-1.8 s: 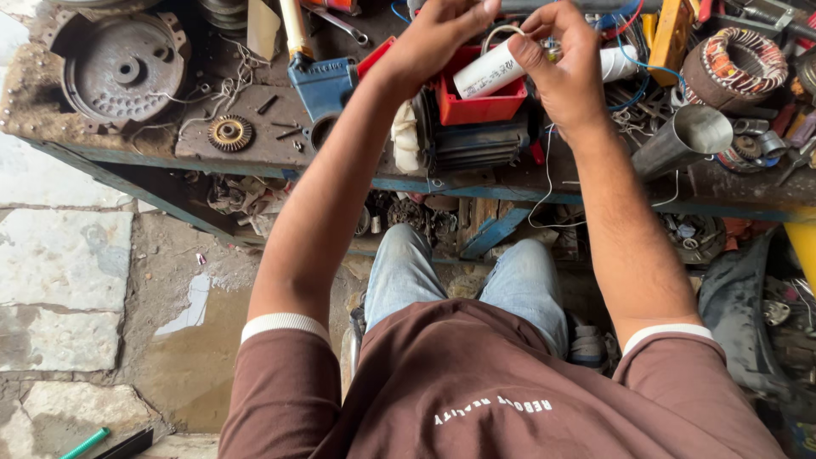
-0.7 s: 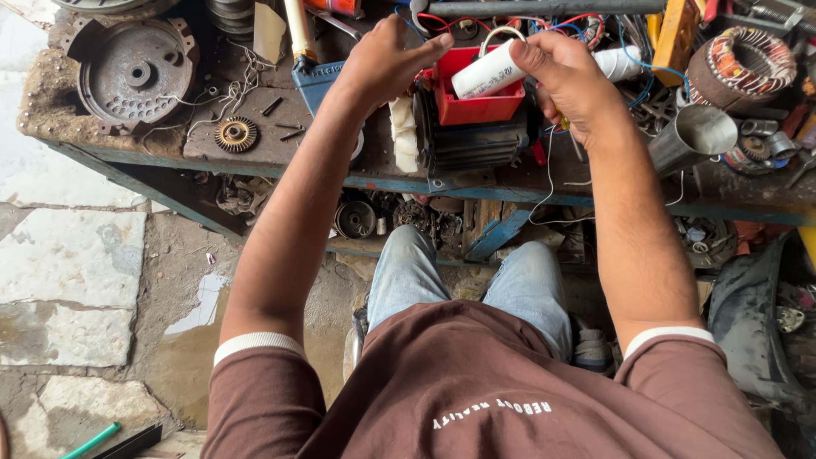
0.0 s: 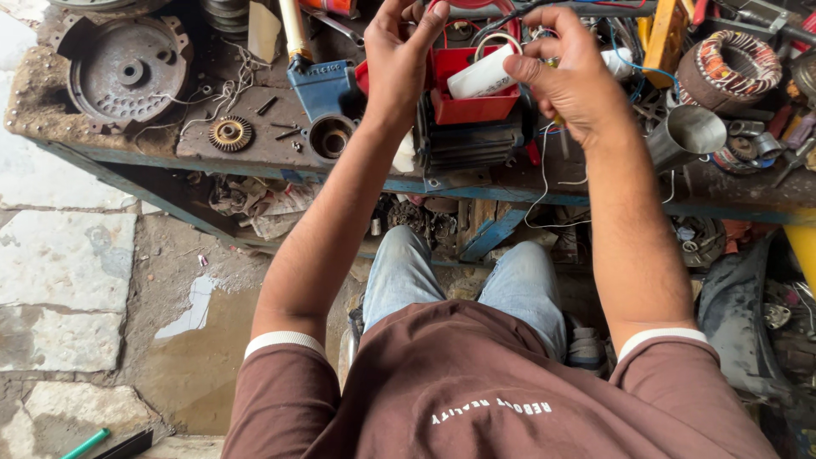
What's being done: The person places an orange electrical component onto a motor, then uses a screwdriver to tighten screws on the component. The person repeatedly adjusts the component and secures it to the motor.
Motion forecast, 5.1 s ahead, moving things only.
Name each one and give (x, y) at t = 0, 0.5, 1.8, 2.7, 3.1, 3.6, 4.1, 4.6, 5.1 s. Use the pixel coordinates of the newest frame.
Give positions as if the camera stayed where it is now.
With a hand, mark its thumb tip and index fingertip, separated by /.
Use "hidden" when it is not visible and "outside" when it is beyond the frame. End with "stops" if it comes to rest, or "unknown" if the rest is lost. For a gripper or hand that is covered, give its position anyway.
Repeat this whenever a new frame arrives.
white cylindrical capacitor: (483, 75) (486, 83) (486, 77) (484, 84) (468, 89) (473, 103) stops
yellow-handled screwdriver: (560, 121) (541, 125) (535, 139) (542, 143) (533, 144) (529, 142) (565, 145) hidden hidden
red and black power lead: (491, 15) (491, 13) (527, 28) (500, 21) (487, 22) hidden hidden hidden hidden
left hand: (443, 9)/(437, 7) outside/(453, 8) (497, 69)/(481, 30) (490, 93)/(489, 81) (474, 101)/(457, 64) (282, 164)/(276, 155) (306, 237)/(306, 238) (367, 107)/(359, 97) (371, 89)/(382, 82)
right hand: (509, 63)/(525, 26) (508, 58)/(512, 44) (523, 45)/(514, 57) (515, 63)/(515, 58) (524, 53)/(516, 63) (545, 92)/(537, 98) (635, 107)/(593, 103) (581, 300)/(585, 300) (557, 306)/(563, 305)

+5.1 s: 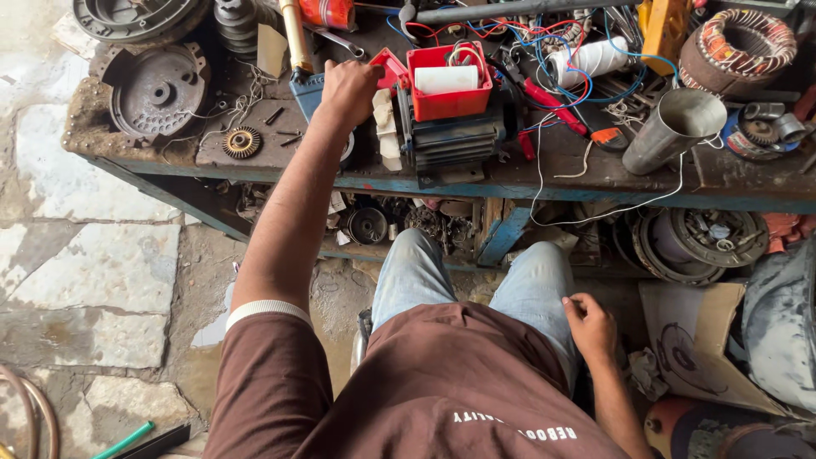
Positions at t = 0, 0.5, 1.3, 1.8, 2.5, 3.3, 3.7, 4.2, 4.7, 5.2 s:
orange terminal box cover: (389, 68) (389, 68) (389, 68) (389, 68) (379, 82) (444, 84) (445, 56) (436, 71) (436, 80) (443, 77)
yellow-handled screwdriver: hidden hidden hidden hidden hidden (528, 197) (506, 63) (492, 80) hidden hidden
left hand: (364, 88)/(375, 82) (420, 53)/(410, 42) (445, 49)/(437, 61) (363, 70)/(347, 49) (359, 108)/(376, 103) (423, 20)/(432, 32) (424, 11)/(427, 7) (423, 104)/(404, 44) (420, 112)/(394, 60) (424, 109)/(407, 58)
right hand: (562, 295)/(570, 294) (557, 292)/(564, 293) (552, 290)/(561, 292) (549, 288)/(561, 291) (547, 282)/(558, 283) (487, 185)/(513, 162) (452, 98)/(467, 28) (454, 108)/(451, 47) (451, 110)/(456, 61) (438, 117)/(459, 55)

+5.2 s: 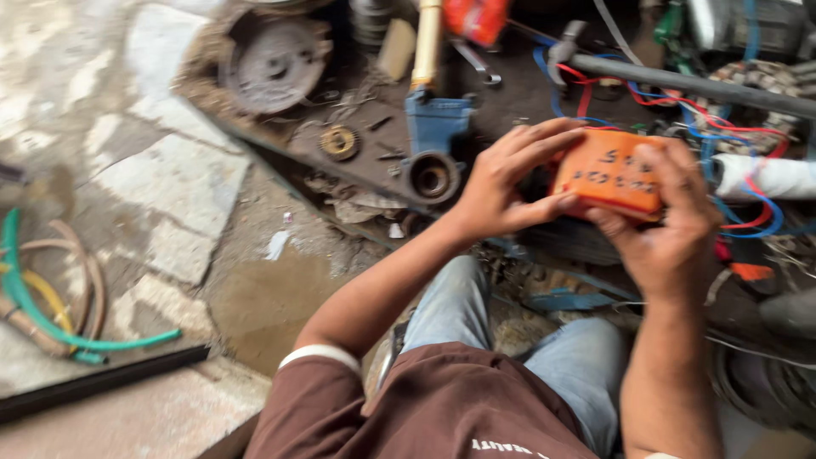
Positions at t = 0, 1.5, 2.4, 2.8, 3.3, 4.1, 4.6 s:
orange terminal box cover: (615, 172) (627, 185) (633, 176) (647, 169) (626, 170) (645, 165) (645, 165)
electric motor with red terminal box: (587, 229) (595, 227) (590, 217) (595, 216) (580, 215) (599, 223) (599, 223)
yellow-handled screwdriver: hidden hidden hidden hidden hidden (622, 335) (655, 359)
left hand: (574, 199)/(578, 132) (569, 201)/(586, 122) (369, 215)/(366, 210) (388, 181)/(378, 172) (378, 167)/(371, 167) (565, 300)/(564, 299) (627, 306)/(622, 266)
right hand: (585, 213)/(646, 153) (605, 228)/(675, 153) (606, 225)/(674, 158) (618, 222)/(687, 152) (604, 219)/(666, 148) (568, 301)/(579, 290) (617, 307)/(627, 311)

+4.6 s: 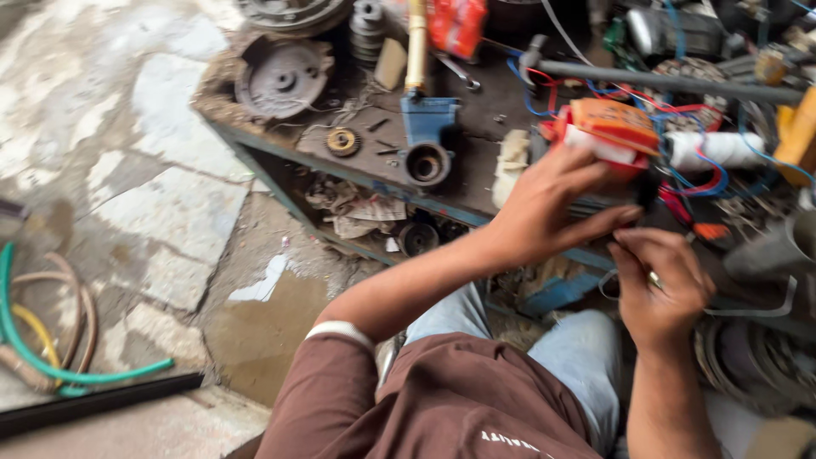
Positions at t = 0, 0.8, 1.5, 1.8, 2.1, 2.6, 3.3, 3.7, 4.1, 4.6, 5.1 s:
orange terminal box cover: (615, 125) (614, 127) (638, 108) (630, 107) (630, 114) (630, 124) (630, 136) (643, 103) (649, 98) (655, 93) (648, 90)
electric motor with red terminal box: (587, 176) (587, 176) (587, 176) (587, 176) (587, 176) (587, 176) (603, 190) (607, 179) (611, 166) (616, 152) (621, 156)
yellow-handled screwdriver: (654, 279) (585, 320) (578, 319) (587, 325) (604, 368) hidden hidden hidden hidden (623, 327) (630, 280)
left hand: (626, 219)/(619, 185) (615, 156)/(625, 107) (634, 123)/(631, 97) (626, 122)/(612, 61) unknown
right hand: (616, 241)/(626, 241) (562, 304)/(567, 296) (559, 306)/(560, 300) (569, 310)/(572, 306) (585, 350)/(586, 345) (673, 398)/(667, 391) (641, 382)/(638, 378) (612, 372)/(610, 369) (536, 292)/(530, 292) (607, 310)/(601, 316) (618, 274)/(612, 272)

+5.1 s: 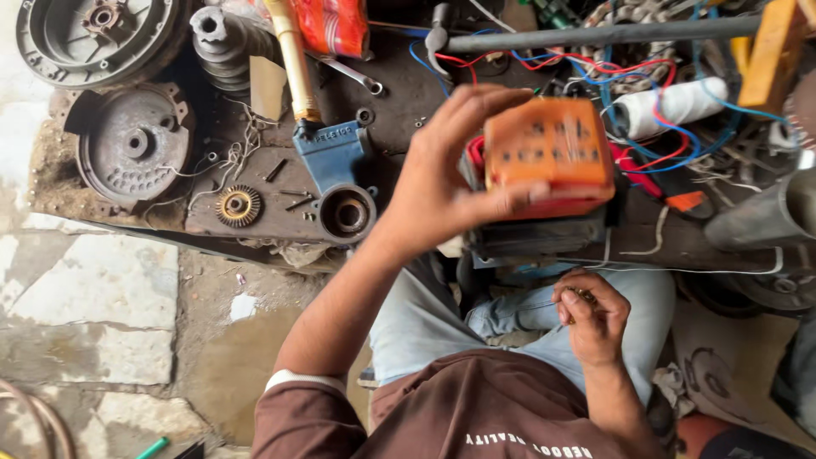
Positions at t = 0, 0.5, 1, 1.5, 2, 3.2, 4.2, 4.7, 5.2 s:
orange terminal box cover: (546, 149) (535, 129) (536, 133) (547, 149) (537, 143) (538, 133) (531, 151) stops
electric motor with red terminal box: (535, 214) (524, 180) (522, 191) (530, 199) (519, 201) stops
yellow-handled screwdriver: (581, 297) (632, 261) (622, 274) (654, 263) (604, 219) hidden hidden hidden hidden
small metal screw: hidden hidden hidden (605, 242) (534, 193) (517, 164) (482, 276) (483, 265) (485, 229)
left hand: (545, 188)/(517, 97) (530, 199)/(491, 88) (529, 201)/(508, 90) (515, 216)/(501, 115) (508, 198)/(497, 108) (509, 186)/(496, 112) (471, 273)/(487, 276) (475, 264)/(479, 271) (471, 180)/(456, 141)
right hand: (567, 293)/(561, 289) (614, 265)/(607, 251) (593, 272)/(581, 253) (596, 246)/(603, 225) (535, 200)/(534, 180) (537, 180)/(524, 154) (488, 286)/(478, 268) (493, 274)/(491, 262) (516, 202)/(506, 187)

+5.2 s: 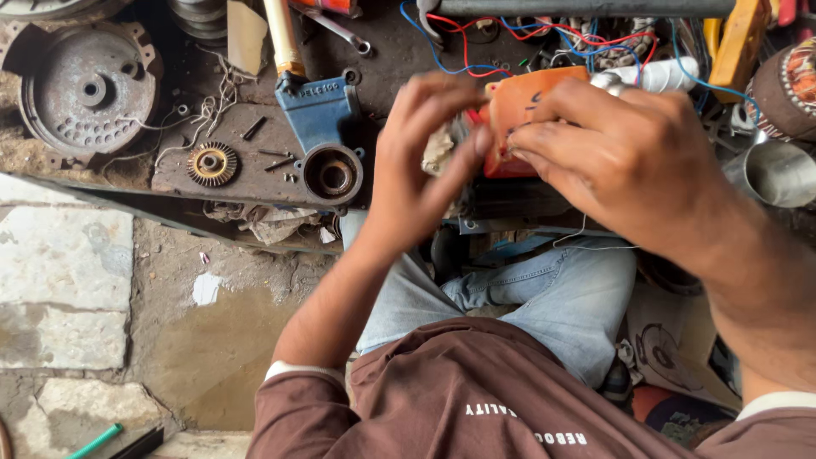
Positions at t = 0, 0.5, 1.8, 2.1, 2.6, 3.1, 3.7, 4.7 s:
orange terminal box cover: (535, 107) (538, 90) (545, 92) (540, 94) (546, 105) (545, 109) stops
small metal screw: (497, 192) (503, 149) (508, 143) stops
left hand: (489, 140)/(477, 102) (511, 110)/(520, 89) (515, 107)/(527, 70) (512, 106)/(524, 68) (511, 106)/(522, 67) stops
right hand: (532, 160)/(525, 142) (512, 150)/(534, 136) (514, 152)/(512, 126) (505, 145)/(519, 128) (537, 135)/(539, 93) (567, 106)/(573, 52) (559, 92)/(563, 67) (555, 83)/(561, 75)

